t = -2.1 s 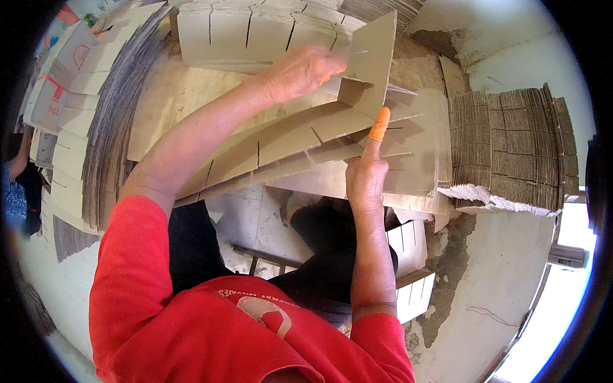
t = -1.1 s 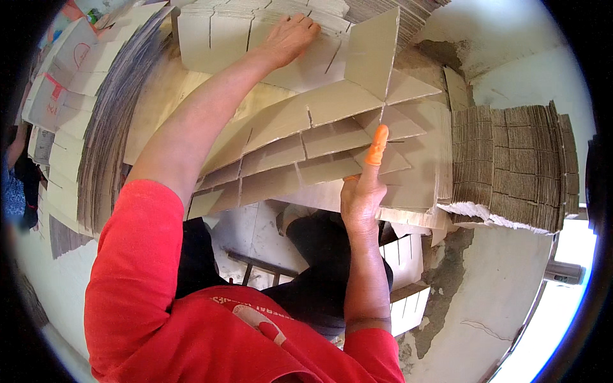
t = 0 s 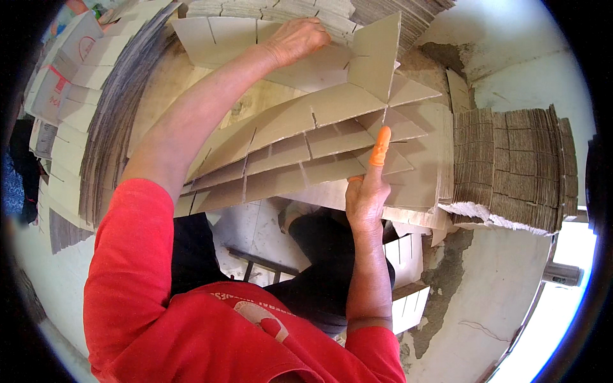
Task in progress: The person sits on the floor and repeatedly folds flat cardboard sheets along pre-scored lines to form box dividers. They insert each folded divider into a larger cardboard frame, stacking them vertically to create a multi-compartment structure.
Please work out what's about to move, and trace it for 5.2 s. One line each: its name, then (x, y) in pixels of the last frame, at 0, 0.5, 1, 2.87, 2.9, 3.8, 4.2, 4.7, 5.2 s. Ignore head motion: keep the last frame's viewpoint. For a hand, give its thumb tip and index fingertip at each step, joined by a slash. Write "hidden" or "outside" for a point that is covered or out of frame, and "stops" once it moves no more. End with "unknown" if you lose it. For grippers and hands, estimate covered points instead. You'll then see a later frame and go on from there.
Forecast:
cardboard divider grid: (309, 144) (310, 144) (312, 145) (305, 155) (306, 156) (311, 161) (307, 154) (298, 140) (283, 132)
long slotted cardboard strip: (263, 50) (274, 53) (278, 57) (281, 89) (282, 90) (291, 92) (292, 98) (296, 100) (279, 94)
left hand: (312, 45)/(317, 43) (320, 50)/(327, 50) (324, 53)/(328, 52) (323, 75)/(322, 71) (323, 76)/(323, 72) (323, 83)/(331, 76) (325, 83)/(328, 78) (264, 167)/(274, 123) (201, 148)/(214, 121)
right hand: (365, 180)/(388, 134) (365, 181)/(389, 136) (367, 187)/(392, 141) (366, 199)/(392, 150) (366, 199)/(392, 150) (369, 202)/(397, 153) (367, 201)/(387, 152) (368, 181)/(380, 137) (380, 167)/(377, 128)

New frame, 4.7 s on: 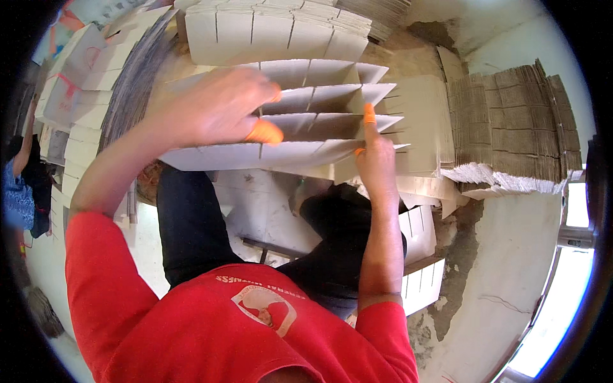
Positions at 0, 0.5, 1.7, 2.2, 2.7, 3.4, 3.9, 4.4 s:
cardboard divider grid: (297, 117) (281, 110) (286, 113) (283, 112) (286, 116) (262, 110) stops
long slotted cardboard strip: (287, 72) (273, 66) (283, 65) (274, 67) (274, 69) (246, 69) stops
short slotted cardboard sheet: hidden (415, 125) (415, 125) (412, 129) (439, 121) (357, 112) (348, 103) (350, 96)
left hand: (265, 135)/(271, 97) (208, 131)/(219, 105) (235, 91)/(235, 69) (303, 133)/(303, 129) (292, 136)/(294, 112) (274, 131)/(274, 125) stops
right hand: (368, 150)/(373, 105) (378, 135)/(370, 98) (428, 137)/(448, 127) (430, 145)/(445, 141) (474, 133)/(482, 134) (405, 123)/(431, 82) (393, 118)/(420, 77) (388, 119)/(419, 81)

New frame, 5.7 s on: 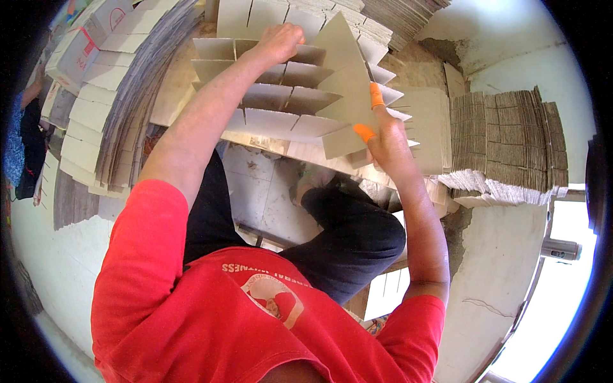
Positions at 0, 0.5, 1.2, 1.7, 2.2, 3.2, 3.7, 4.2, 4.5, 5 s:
cardboard divider grid: (297, 94) (300, 96) (311, 102) (282, 96) (276, 91) (279, 92) (291, 94) (297, 99) (296, 102) (296, 97)
short slotted cardboard sheet: (345, 86) (336, 100) (341, 110) stops
short slotted cardboard sheet: (426, 124) (426, 124) (425, 122) (364, 85) (337, 78) (307, 76) (293, 78) stops
left hand: (292, 51)/(297, 42) (293, 48)/(293, 38) (251, 108)/(255, 85) (262, 122)/(264, 113) (264, 117)/(265, 115) (269, 116)/(270, 110) (268, 113)/(269, 109) (267, 115)/(269, 109) (267, 115)/(270, 110) (271, 110)/(271, 103)
right hand: (362, 128)/(373, 87) (338, 140)/(352, 108) (439, 150)/(450, 151) (403, 111)/(432, 71) (373, 101)/(397, 58) (340, 92)/(341, 49) (319, 111)/(328, 64) (322, 110)/(332, 63) (315, 114)/(324, 65) (313, 118)/(324, 73)

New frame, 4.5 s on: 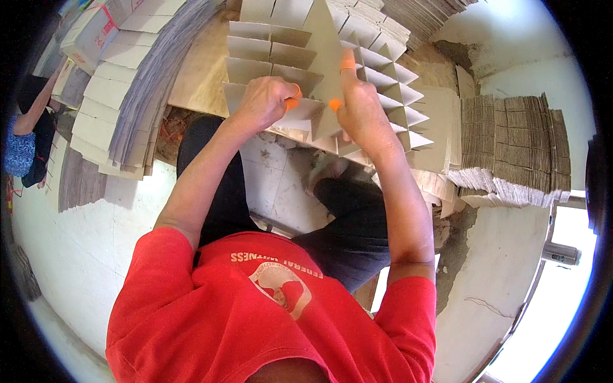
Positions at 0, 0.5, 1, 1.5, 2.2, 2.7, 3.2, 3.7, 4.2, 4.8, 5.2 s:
cardboard divider grid: (321, 91) (322, 86) (320, 87) (323, 87) (323, 87) (323, 87) (309, 87) (316, 91) (314, 85) stops
short slotted cardboard sheet: (326, 69) (325, 66) (323, 72) (318, 89) (318, 89) (318, 89) hidden hidden hidden hidden hidden
short slotted cardboard sheet: (439, 126) (439, 126) (439, 126) (439, 126) (435, 127) (491, 79) (227, 55) (226, 56) (232, 51) (241, 57) (252, 75)
left hand: (292, 101)/(295, 96) (296, 97)/(296, 90) (285, 48)/(302, 43) (240, 54)/(245, 32) (228, 90)/(227, 71) (236, 93)/(232, 66) (250, 97)/(252, 84) (252, 91)/(254, 83) (257, 86)/(257, 83) (257, 83)/(258, 79) (258, 89)/(262, 69)
right hand: (340, 103)/(352, 57) (338, 107)/(351, 65) (333, 109)/(341, 67) (430, 112)/(443, 104) (447, 143)/(452, 150) (495, 109)/(507, 110) (357, 54)/(373, 24) (339, 48)/(353, 15) (313, 44)/(321, 11) (282, 74)/(289, 53) (311, 54)/(332, 35)

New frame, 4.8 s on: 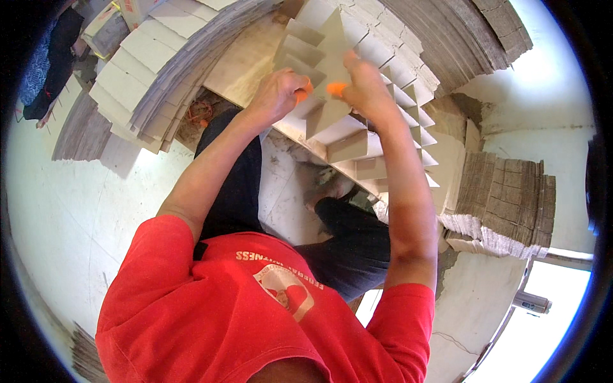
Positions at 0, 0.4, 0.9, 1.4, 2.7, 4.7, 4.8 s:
cardboard divider grid: (350, 107) (350, 109) (333, 110) (319, 59) hidden hidden hidden
short slotted cardboard sheet: (331, 75) (327, 93) hidden hidden hidden hidden hidden
short slotted cardboard sheet: (450, 168) (450, 168) (450, 168) (450, 168) (442, 164) (457, 121) (457, 121)
long slotted cardboard strip: hidden hidden (365, 63) (365, 63) (365, 63) (339, 74) (339, 74)
left hand: (303, 94)/(306, 91) (303, 101)/(315, 83) (318, 78)/(343, 63) (299, 65)/(319, 52) (293, 69)/(295, 58) (390, 102)/(393, 104) (390, 102)/(393, 104)
right hand: (331, 95)/(342, 76) (358, 83)/(379, 70) (357, 125)/(368, 117) (404, 134)/(416, 119) (453, 188)/(461, 189) (437, 152)/(466, 146) (437, 151)/(466, 146)

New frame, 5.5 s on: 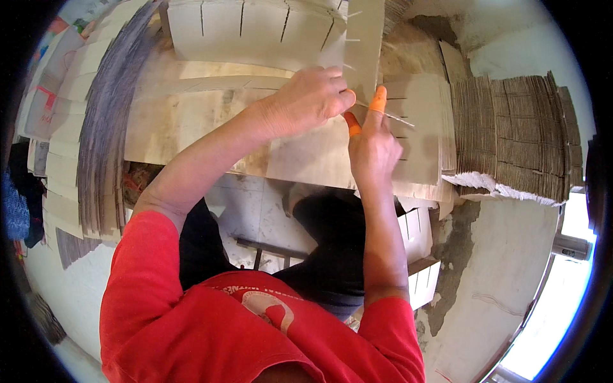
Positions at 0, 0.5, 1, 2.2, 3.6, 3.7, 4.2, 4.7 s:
short slotted cardboard sheet: (366, 62) (375, 44) (374, 36) (363, 46) (362, 42) (360, 41) (365, 48) (361, 52)
long slotted cardboard strip: (268, 91) (255, 89) (293, 101) (298, 119) (298, 154) (297, 156) stops
long slotted cardboard strip: (259, 32) (259, 32) (252, 29) (263, 57) (284, 122) (283, 124) (283, 134) (283, 133)
long slotted cardboard strip: hidden hidden hidden (251, 21) (242, 42) (239, 43) (242, 49) (243, 70)
left hand: (330, 108)/(338, 103) (329, 106)/(328, 95) (295, 28)/(305, 12) (330, 74)/(335, 68) (297, 32)/(304, 32) (300, 33)/(305, 32) (306, 44)/(314, 44) (305, 53)/(311, 51)
right hand: (354, 117)/(390, 89) (362, 121)/(392, 85) (366, 112)/(395, 76) (360, 127)/(376, 86) (367, 141)/(385, 95) (368, 139)/(386, 96) (366, 154)/(390, 109) (365, 152)/(380, 110)

